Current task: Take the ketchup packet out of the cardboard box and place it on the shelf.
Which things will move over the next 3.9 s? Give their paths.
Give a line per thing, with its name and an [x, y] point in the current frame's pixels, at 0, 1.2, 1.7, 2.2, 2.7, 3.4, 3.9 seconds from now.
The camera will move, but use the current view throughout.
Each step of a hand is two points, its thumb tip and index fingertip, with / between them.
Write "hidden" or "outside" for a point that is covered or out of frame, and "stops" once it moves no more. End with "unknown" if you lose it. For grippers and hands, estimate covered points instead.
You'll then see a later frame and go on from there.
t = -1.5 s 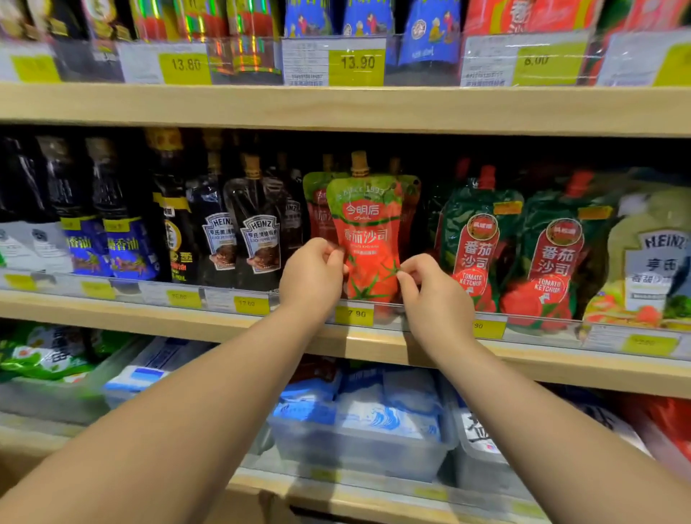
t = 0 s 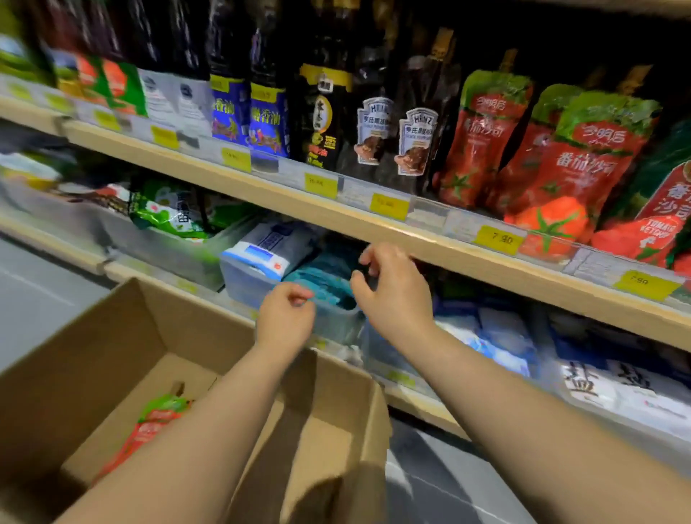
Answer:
red ketchup pouch with green top: [146, 434] [108, 439] [186, 336] [356, 192] [528, 108] [514, 135] [529, 130]
left hand: [303, 303]/[311, 294] [111, 473]/[104, 484] [188, 328]/[187, 333] [313, 203]/[318, 211] [439, 132]/[449, 136] [446, 177]/[441, 164] [465, 193]/[458, 169]
right hand: [354, 271]/[359, 261] [156, 445]/[145, 459] [238, 338]/[232, 339] [387, 224]/[374, 219] [519, 155]/[507, 141] [511, 182]/[506, 172] [497, 190]/[493, 177]

